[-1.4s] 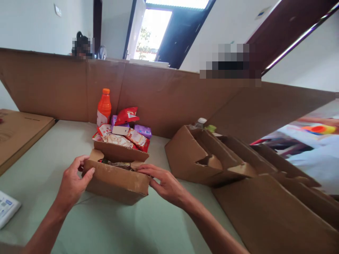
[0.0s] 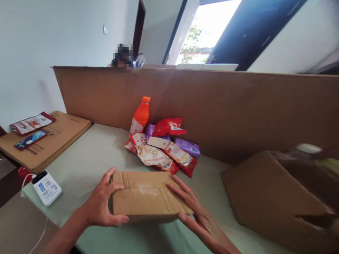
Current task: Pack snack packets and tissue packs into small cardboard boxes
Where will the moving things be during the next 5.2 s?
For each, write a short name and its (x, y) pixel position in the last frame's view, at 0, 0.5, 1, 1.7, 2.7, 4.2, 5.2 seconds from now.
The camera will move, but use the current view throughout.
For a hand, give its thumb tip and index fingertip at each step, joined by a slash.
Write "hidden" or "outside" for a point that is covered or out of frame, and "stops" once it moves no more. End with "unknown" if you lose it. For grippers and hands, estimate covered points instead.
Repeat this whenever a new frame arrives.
small taped cardboard box: (147, 195) (106, 175) (72, 128) (80, 115) (84, 111) stops
long taped cardboard box: (275, 200) (275, 200) (275, 200) hidden (308, 192) (186, 220) (160, 200)
red snack packet: (169, 127) (169, 127) (169, 127) (169, 127) (169, 127) (169, 127) (188, 125)
left hand: (126, 221)/(124, 188) (91, 187)/(91, 170) (64, 131)/(57, 125) (78, 115)/(70, 110) (144, 225)/(150, 211) (145, 220)/(137, 165) (123, 208)/(121, 167)
right hand: (178, 211)/(168, 186) (128, 168)/(126, 153) (117, 169)/(118, 160) (117, 171)/(115, 167) (300, 182)/(314, 179) unknown

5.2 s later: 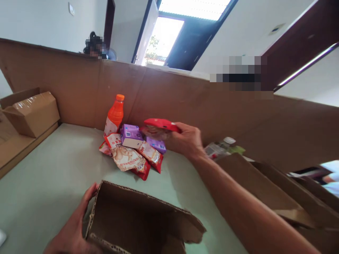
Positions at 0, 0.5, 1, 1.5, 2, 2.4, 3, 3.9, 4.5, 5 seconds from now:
long taped cardboard box: (140, 222) (136, 235) (142, 238) (149, 233) (149, 230) (151, 228) (153, 235) (146, 236) (146, 238) (149, 234)
red snack packet: (159, 128) hidden hidden hidden (137, 229) (146, 228) (146, 228) hidden hidden hidden
left hand: (98, 252)/(94, 182) outside/(94, 182) outside/(97, 184) outside/(104, 188) (104, 250)/(99, 195) (102, 235)/(105, 212) (109, 242)/(113, 217) (113, 236)/(116, 209) (112, 247)/(127, 219) outside/(122, 225)

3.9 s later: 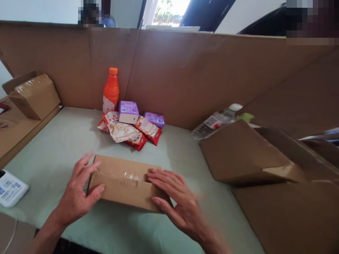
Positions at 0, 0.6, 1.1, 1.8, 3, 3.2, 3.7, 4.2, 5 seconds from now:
long taped cardboard box: (127, 183) (129, 187) (134, 186) outside hidden hidden (19, 117) stops
cardboard box with notched flaps: (246, 154) (246, 154) (246, 154) (246, 154) (246, 154) (246, 154) (195, 159) (147, 186) (130, 179)
left hand: (100, 182)/(100, 164) (99, 189)/(112, 172) (105, 213)/(109, 177) outside (68, 162)/(67, 151) (86, 179)/(86, 171) (96, 192)/(98, 180) (113, 213)/(107, 176) (96, 188)/(92, 166)
right hand: (153, 196)/(146, 180) (154, 184)/(154, 163) (149, 176)/(150, 161) (24, 114)/(28, 102) (123, 167)/(119, 161) (230, 145)/(238, 137) (223, 164)/(219, 162) (198, 198)/(180, 185) (134, 108)/(137, 115)

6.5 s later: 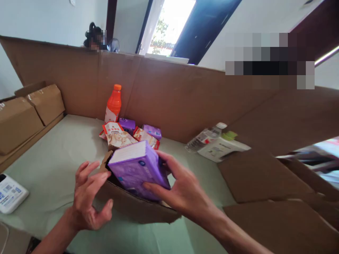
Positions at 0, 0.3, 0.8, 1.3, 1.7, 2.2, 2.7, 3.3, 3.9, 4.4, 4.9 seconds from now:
cardboard box with notched flaps: (139, 198) (141, 203) (141, 188) (149, 181) (148, 185) (141, 185) (68, 169) (66, 113) (77, 110) stops
purple tissue pack: (139, 170) (131, 182) (125, 183) (140, 178) (140, 178) hidden hidden hidden hidden hidden hidden
brown cardboard box: (281, 229) (281, 229) (281, 229) (281, 229) (281, 229) (281, 229) (281, 229) (281, 229) (281, 229) (281, 229) (291, 240)
left hand: (107, 198)/(109, 177) (106, 194)/(118, 191) (111, 197)/(124, 197) (104, 184)/(104, 166) (108, 177)/(110, 159) (113, 188)/(114, 170) (60, 186)/(49, 177) (65, 119)/(54, 115) (72, 129)/(52, 121) (109, 191)/(111, 179) (125, 219)/(123, 187)
right hand: (146, 182)/(150, 153) (140, 191)/(133, 172) (134, 192)/(124, 171) (176, 218)/(169, 186) (161, 192)/(172, 165) (164, 213)/(158, 184) (100, 159)/(98, 145) (92, 172)/(88, 169) (89, 168)/(85, 167) (205, 187)/(206, 175) (245, 240)/(236, 227)

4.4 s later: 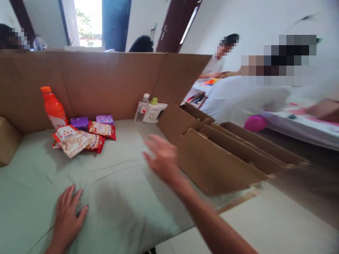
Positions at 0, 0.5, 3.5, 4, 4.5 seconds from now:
brown cardboard box: (220, 164) (162, 170) (73, 188) stops
white and red snack packet: (71, 140) (71, 140) (113, 247) outside (95, 223)
left hand: (84, 205)/(82, 192) (102, 223)/(91, 194) (103, 248)/(100, 230) outside/(103, 240) outside/(85, 196)
right hand: (145, 156)/(143, 147) (168, 182)/(165, 175) (145, 234)/(125, 201) unknown

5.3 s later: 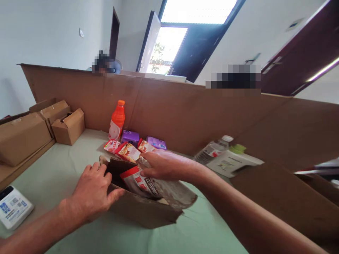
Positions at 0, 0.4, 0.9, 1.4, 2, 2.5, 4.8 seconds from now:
brown cardboard box: (146, 198) (137, 195) (137, 192) (140, 188) (139, 186) (139, 185) hidden
white and red snack packet: (156, 189) (121, 174) (123, 183) (139, 175) (139, 175) (139, 175) hidden
left hand: (125, 191)/(109, 188) (119, 194)/(108, 196) (118, 189)/(109, 192) (116, 195)/(116, 179) (110, 182)/(112, 165) (114, 182)/(118, 152) (108, 209)/(110, 198)
right hand: (144, 170)/(146, 168) (129, 170)/(128, 163) (141, 195)/(138, 180) (155, 181)/(149, 178) (160, 197)/(168, 169) (159, 201)/(170, 165) (289, 212)/(288, 204)

